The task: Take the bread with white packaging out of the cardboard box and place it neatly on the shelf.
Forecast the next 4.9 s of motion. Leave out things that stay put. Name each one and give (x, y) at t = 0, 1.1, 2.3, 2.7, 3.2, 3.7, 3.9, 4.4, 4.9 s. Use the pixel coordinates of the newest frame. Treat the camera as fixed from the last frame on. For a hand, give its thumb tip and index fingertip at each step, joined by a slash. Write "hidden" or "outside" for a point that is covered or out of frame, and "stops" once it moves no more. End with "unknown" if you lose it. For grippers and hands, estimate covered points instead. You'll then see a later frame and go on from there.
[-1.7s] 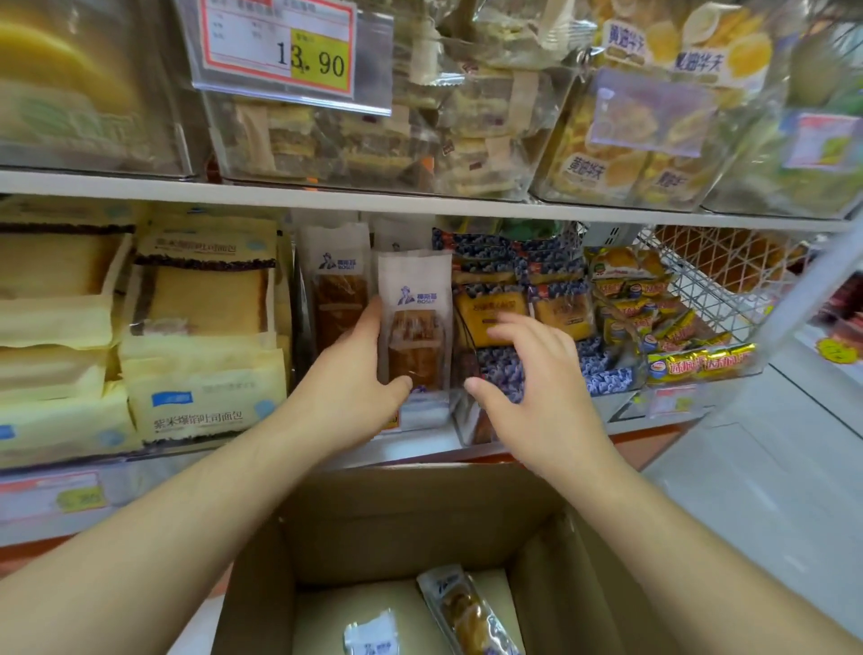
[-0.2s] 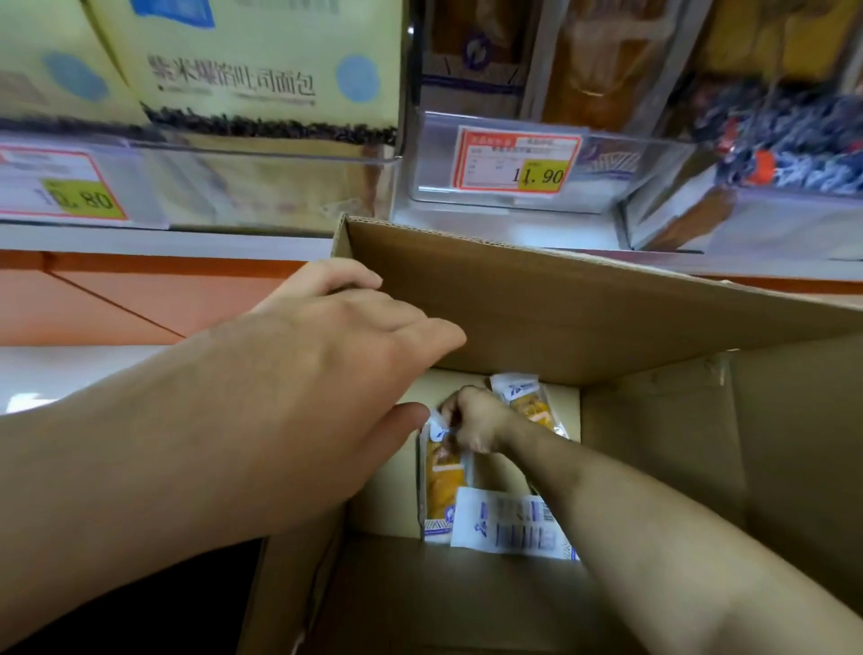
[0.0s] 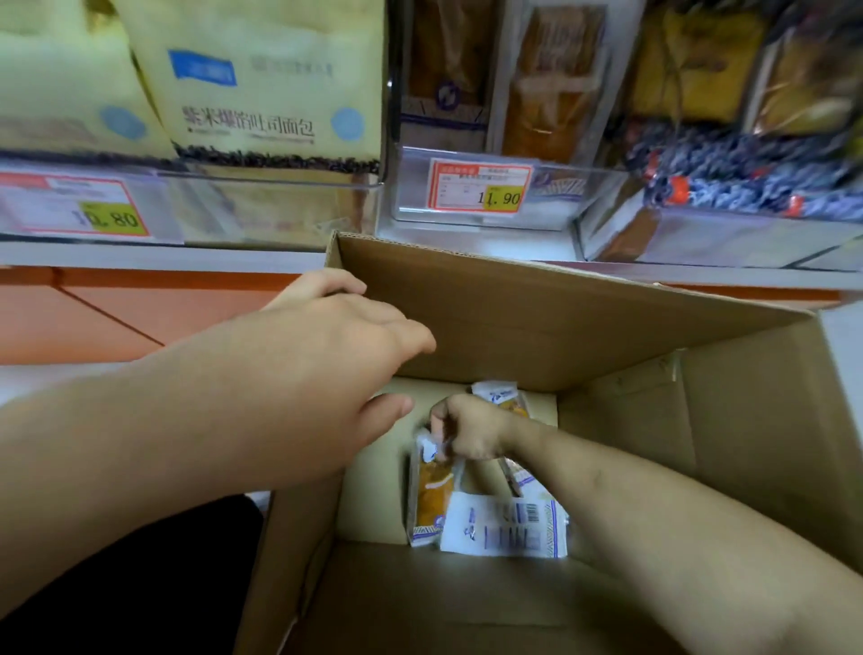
bread in white packaging: (431, 489) outside (461, 16) (455, 28) stops
bread in white packaging: (510, 412) (510, 412) (510, 412) (510, 412) (535, 448) (494, 448) (477, 465) (526, 435) (558, 408)
left hand: (434, 379)/(448, 341) outside outside (656, 307)/(714, 212) (527, 462)/(557, 407) (511, 452)/(526, 431) (489, 440)/(493, 440) (582, 423)/(579, 422) (834, 437)/(785, 352)
right hand: (454, 452)/(445, 446) outside (557, 103)/outside (775, 336)/outside (757, 413)/(816, 330) (759, 411)/(806, 341) (758, 412)/(799, 350) (770, 410)/outside (714, 505)/(745, 443)

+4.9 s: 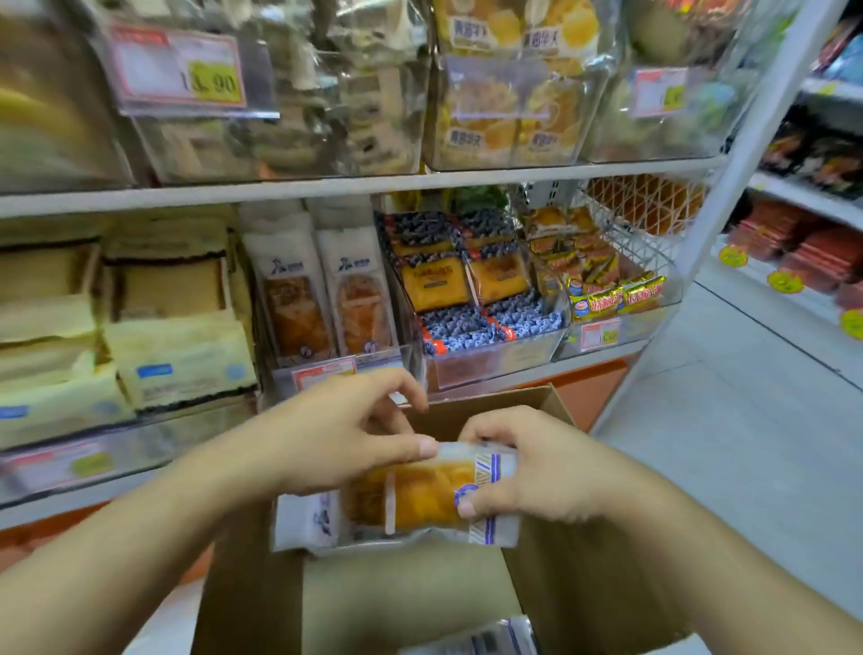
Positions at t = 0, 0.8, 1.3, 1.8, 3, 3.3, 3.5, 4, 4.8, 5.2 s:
bread in white packaging: (402, 497) (348, 301) (310, 313) (304, 314) (300, 317) stops
bread in white packaging: (475, 640) hidden hidden hidden outside (408, 648) (372, 602) (366, 464) (434, 367) (407, 364)
left hand: (440, 448)/(429, 419) (310, 303)/(312, 258) (278, 300)/(267, 248) (279, 295)/(282, 246) unknown
right hand: (459, 512)/(468, 472) (338, 331)/(329, 282) (302, 317)/(304, 277) (318, 310)/(332, 267) (450, 649)/(446, 640) (430, 631)/(424, 622) (399, 589)/(402, 576) (397, 450)/(412, 445) (405, 405)/(419, 357) (406, 398)/(406, 360)

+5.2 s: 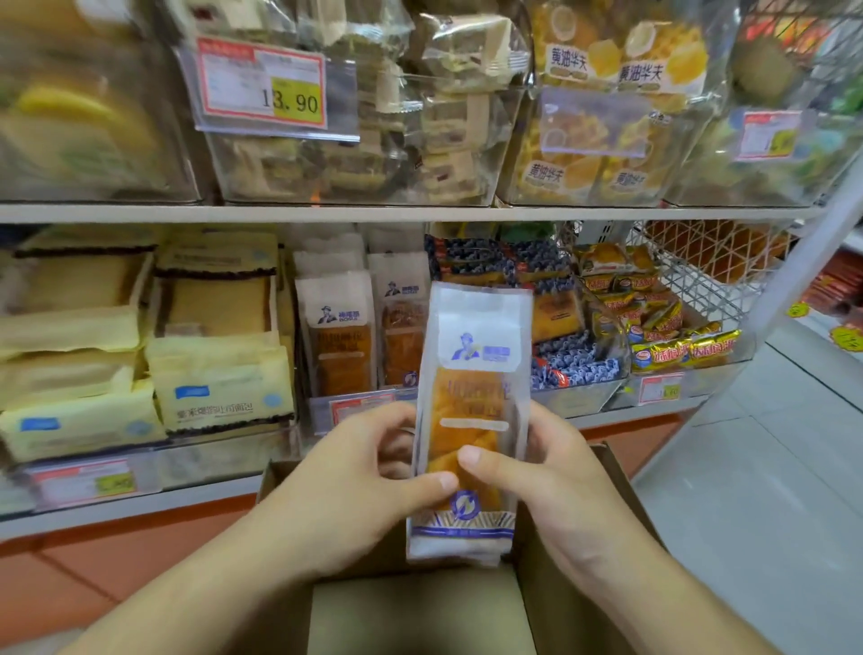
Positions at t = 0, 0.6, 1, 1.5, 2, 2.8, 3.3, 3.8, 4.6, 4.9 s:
bread in white packaging: (469, 423) (420, 325) (406, 326) (408, 327) (408, 329) (406, 325) (408, 325) (407, 331) stops
left hand: (455, 481)/(458, 426) (390, 342)/(386, 286) (392, 311)/(388, 265) (401, 325)/(384, 263) (391, 306)/(376, 272) (394, 302)/(370, 249) (374, 308)/(338, 244) (368, 313)/(345, 255) (359, 375)/(352, 290) (331, 552)/(309, 444)
right hand: (463, 459)/(463, 412) (417, 350)/(421, 314) (403, 341)/(425, 287) (406, 331)/(420, 286) (433, 284)/(428, 255) (418, 300)/(422, 273) (395, 309)/(410, 231) (396, 315)/(404, 253) (456, 405)/(489, 303) (554, 560)/(577, 459)

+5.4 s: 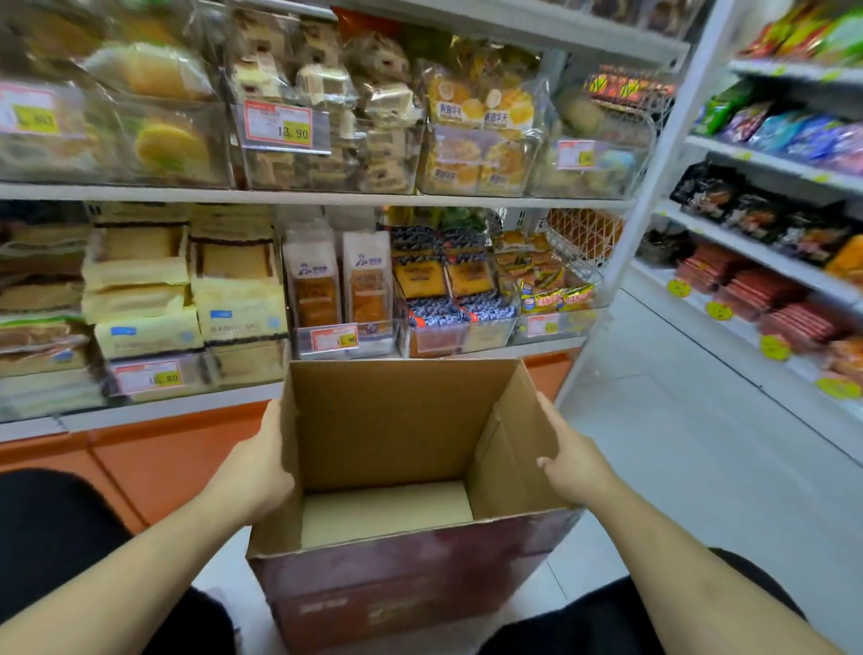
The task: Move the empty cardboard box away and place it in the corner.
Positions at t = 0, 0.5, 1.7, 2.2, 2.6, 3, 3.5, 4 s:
open cardboard box: (411, 486) (564, 472) outside outside hidden hidden hidden hidden
left hand: (277, 476)/(277, 392) (465, 410)/(464, 328) outside unknown
right hand: (542, 459)/(541, 386) (739, 460)/(744, 382) outside unknown

